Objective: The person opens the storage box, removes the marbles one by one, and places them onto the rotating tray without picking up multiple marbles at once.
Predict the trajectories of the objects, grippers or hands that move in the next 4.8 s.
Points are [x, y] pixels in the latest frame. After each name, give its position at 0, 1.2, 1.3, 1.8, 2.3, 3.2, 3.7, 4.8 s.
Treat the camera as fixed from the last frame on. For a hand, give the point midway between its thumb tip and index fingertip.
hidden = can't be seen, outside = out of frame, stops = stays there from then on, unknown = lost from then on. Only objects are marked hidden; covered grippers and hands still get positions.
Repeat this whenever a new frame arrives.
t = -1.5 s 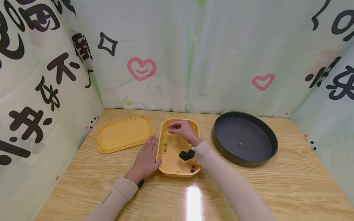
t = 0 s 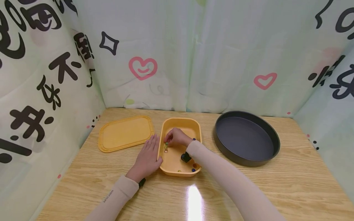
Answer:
green glass marble: [166, 144] [168, 134] [169, 133] [178, 127] [198, 118] [233, 117] [242, 121] [246, 127]
right hand: [172, 144] [172, 135] [173, 134] [183, 127] [201, 119] [235, 117] [244, 120] [248, 127]

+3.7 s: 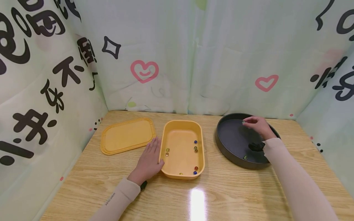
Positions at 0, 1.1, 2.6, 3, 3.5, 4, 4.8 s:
green glass marble: [243, 123] [247, 129] [250, 132] stops
right hand: [246, 122] [250, 129] [256, 127] [257, 120] [247, 114] [219, 114] [183, 124]

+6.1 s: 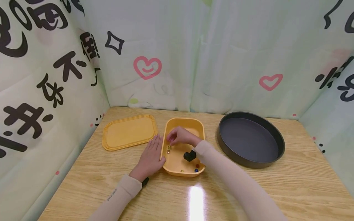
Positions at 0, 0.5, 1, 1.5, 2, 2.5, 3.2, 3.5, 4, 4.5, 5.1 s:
yellow glass marble: [169, 147] [169, 147] [169, 147] [170, 144] [174, 135] [191, 125] [227, 119] [239, 118] [245, 121] [243, 123] [240, 123]
right hand: [173, 142] [174, 146] [174, 148] [174, 143] [178, 134] [194, 125] [229, 118] [238, 117] [244, 119] stops

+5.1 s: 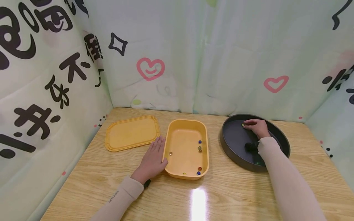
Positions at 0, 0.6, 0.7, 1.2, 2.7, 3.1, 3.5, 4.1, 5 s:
yellow glass marble: [243, 125] [244, 155] stops
right hand: [247, 124] [244, 125] [243, 126] [241, 125] [206, 119] [181, 135] [176, 144] [175, 153] [176, 153]

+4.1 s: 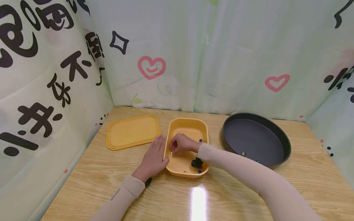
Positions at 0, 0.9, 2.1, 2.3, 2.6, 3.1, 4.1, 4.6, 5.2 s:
clear glass marble: [171, 152] [173, 153] [207, 126] [219, 122] [238, 118] [254, 120] [255, 127] stops
right hand: [176, 151] [178, 152] [210, 127] [222, 123] [240, 120] [256, 120] [256, 127] [259, 122] [272, 116]

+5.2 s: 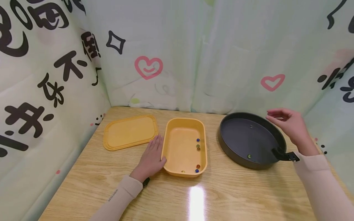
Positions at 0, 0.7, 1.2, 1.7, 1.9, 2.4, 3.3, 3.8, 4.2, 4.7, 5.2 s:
right hand: [268, 116] [283, 127] [291, 134] [279, 136] [277, 136] [282, 139] [285, 139] stops

